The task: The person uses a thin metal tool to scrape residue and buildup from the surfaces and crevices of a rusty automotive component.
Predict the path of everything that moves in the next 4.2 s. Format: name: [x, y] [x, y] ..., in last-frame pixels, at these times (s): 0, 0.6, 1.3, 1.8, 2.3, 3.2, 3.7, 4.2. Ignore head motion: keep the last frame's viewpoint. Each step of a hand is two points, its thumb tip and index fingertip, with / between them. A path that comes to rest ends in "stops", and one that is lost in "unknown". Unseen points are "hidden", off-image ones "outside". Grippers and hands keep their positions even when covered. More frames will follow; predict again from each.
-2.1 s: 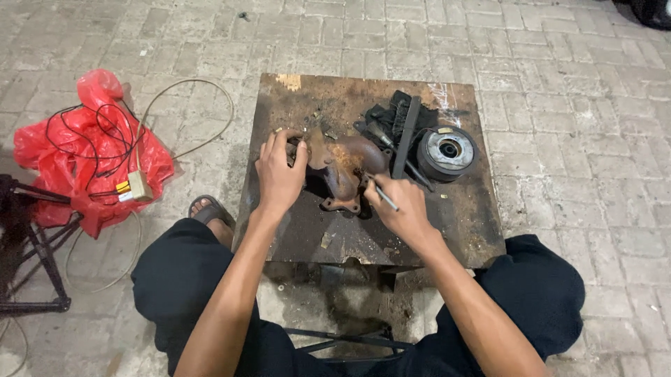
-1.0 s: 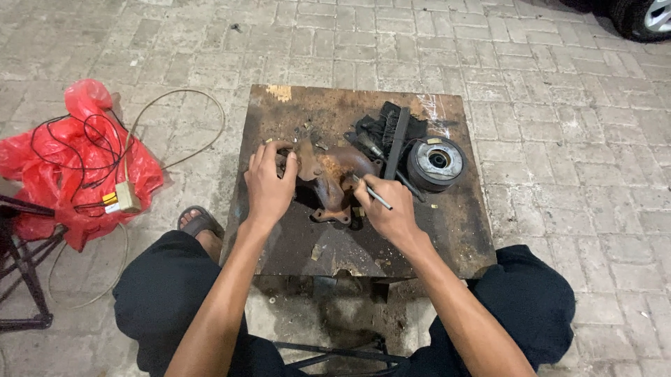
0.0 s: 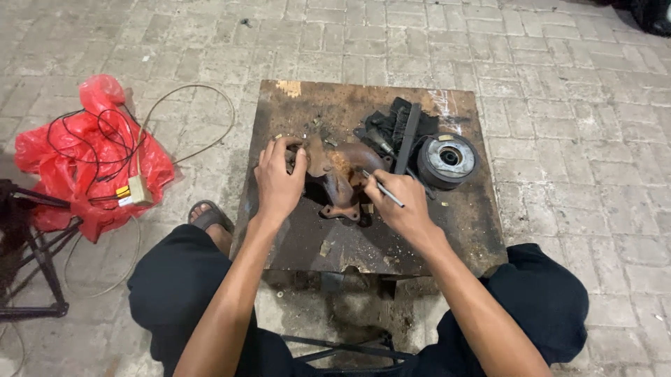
thin metal scraping tool: [382, 188] [386, 191] [385, 189] [395, 190] [390, 189] [395, 178] [387, 179] [400, 178]
right hand: [371, 178]/[377, 198] [374, 186]/[387, 205] [370, 187]/[369, 181] [375, 185]/[382, 188] [370, 182]/[373, 184] [375, 171]/[374, 171] [367, 172]/[371, 172] [381, 169]/[381, 170]

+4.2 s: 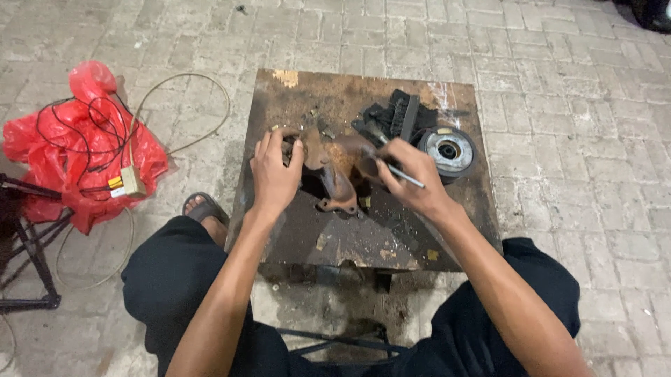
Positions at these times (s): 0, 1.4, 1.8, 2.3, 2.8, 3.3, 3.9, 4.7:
thin metal scraping tool: [396, 171] [385, 184] [387, 183] [381, 181] [390, 175] [382, 179] [380, 179] [382, 184]
right hand: [378, 162]/[377, 163] [367, 184]/[370, 183] [368, 179]/[375, 176] [366, 175]/[372, 177] [372, 164]/[377, 173] [368, 176]/[379, 184] [365, 174]/[375, 183] [370, 179]/[382, 195]

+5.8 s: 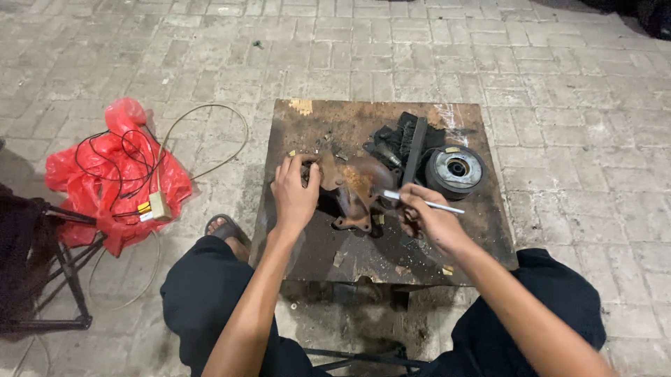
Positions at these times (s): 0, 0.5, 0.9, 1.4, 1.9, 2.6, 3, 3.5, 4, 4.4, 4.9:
thin metal scraping tool: [421, 202] [394, 201] [416, 204] [394, 205] [402, 196] [417, 193] [415, 194] [401, 200] [387, 190] [369, 201] [384, 193]
right hand: [402, 196]/[396, 204] [382, 194]/[376, 200] [406, 187]/[405, 204] [379, 194]/[385, 220] [411, 180]/[389, 202] [432, 178]/[398, 197] [404, 189]/[401, 185] [399, 191]/[385, 177] [383, 190]/[375, 180] [360, 198]/[352, 189] [382, 190]/[373, 191]

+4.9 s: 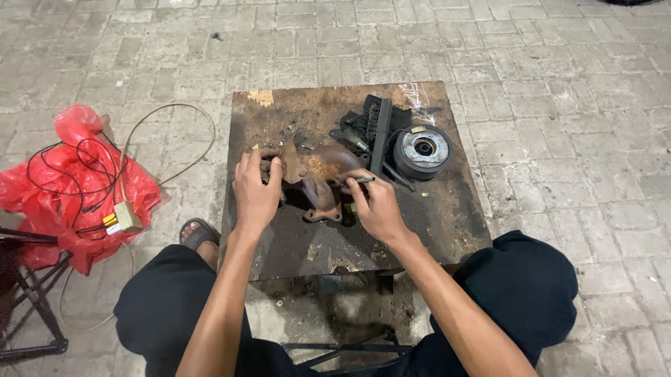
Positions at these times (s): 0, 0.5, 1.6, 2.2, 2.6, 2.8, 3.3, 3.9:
thin metal scraping tool: [352, 182] [347, 188] [348, 184] [350, 183] [347, 173] [341, 185] [337, 178] [339, 178]
right hand: [350, 179]/[341, 181] [345, 188]/[340, 189] [343, 183]/[334, 182] [344, 186]/[339, 184] [342, 176]/[329, 173] [336, 182]/[327, 180] [333, 176]/[322, 172] [334, 175]/[322, 171]

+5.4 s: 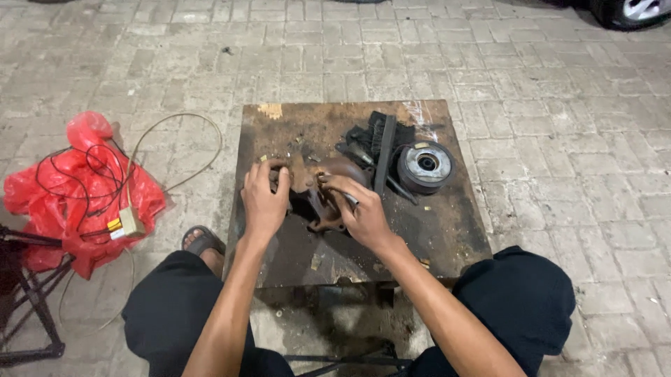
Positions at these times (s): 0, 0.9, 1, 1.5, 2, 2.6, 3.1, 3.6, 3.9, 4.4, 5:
thin metal scraping tool: [339, 192] [346, 191] [348, 193] [343, 192] [350, 192] [353, 195] [353, 193] [340, 187] [349, 195] [342, 182] [345, 182]
right hand: [331, 187]/[321, 182] [343, 190]/[335, 187] [346, 193]/[338, 191] [336, 187]/[326, 184] [341, 189]/[330, 187] [347, 191]/[335, 192] [345, 195]/[340, 194] [332, 181]/[322, 173] [345, 194]/[337, 191] [334, 178]/[328, 174] [339, 178]/[331, 176]

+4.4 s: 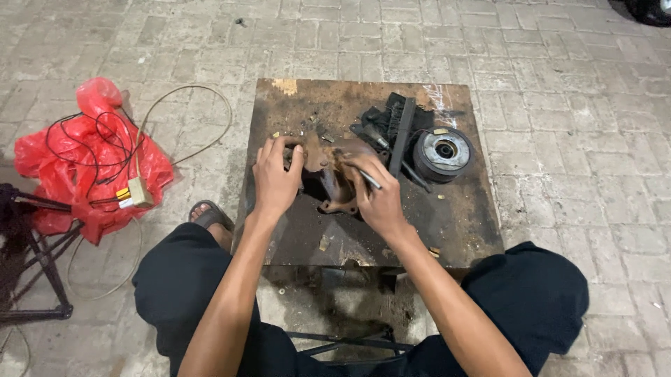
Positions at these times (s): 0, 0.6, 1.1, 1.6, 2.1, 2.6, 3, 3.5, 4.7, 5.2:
thin metal scraping tool: [360, 171] [363, 171] [368, 183] [374, 184] [410, 189] [387, 184] [382, 181] [373, 190] [359, 177] [377, 184]
right hand: [352, 166]/[346, 161] [357, 166]/[349, 163] [363, 177]/[354, 173] [370, 181]/[363, 178] [407, 186]/[399, 192] [379, 182]/[375, 170] [373, 177]/[367, 171] [362, 186]/[357, 184] [353, 173]/[346, 170] [369, 177]/[359, 181]

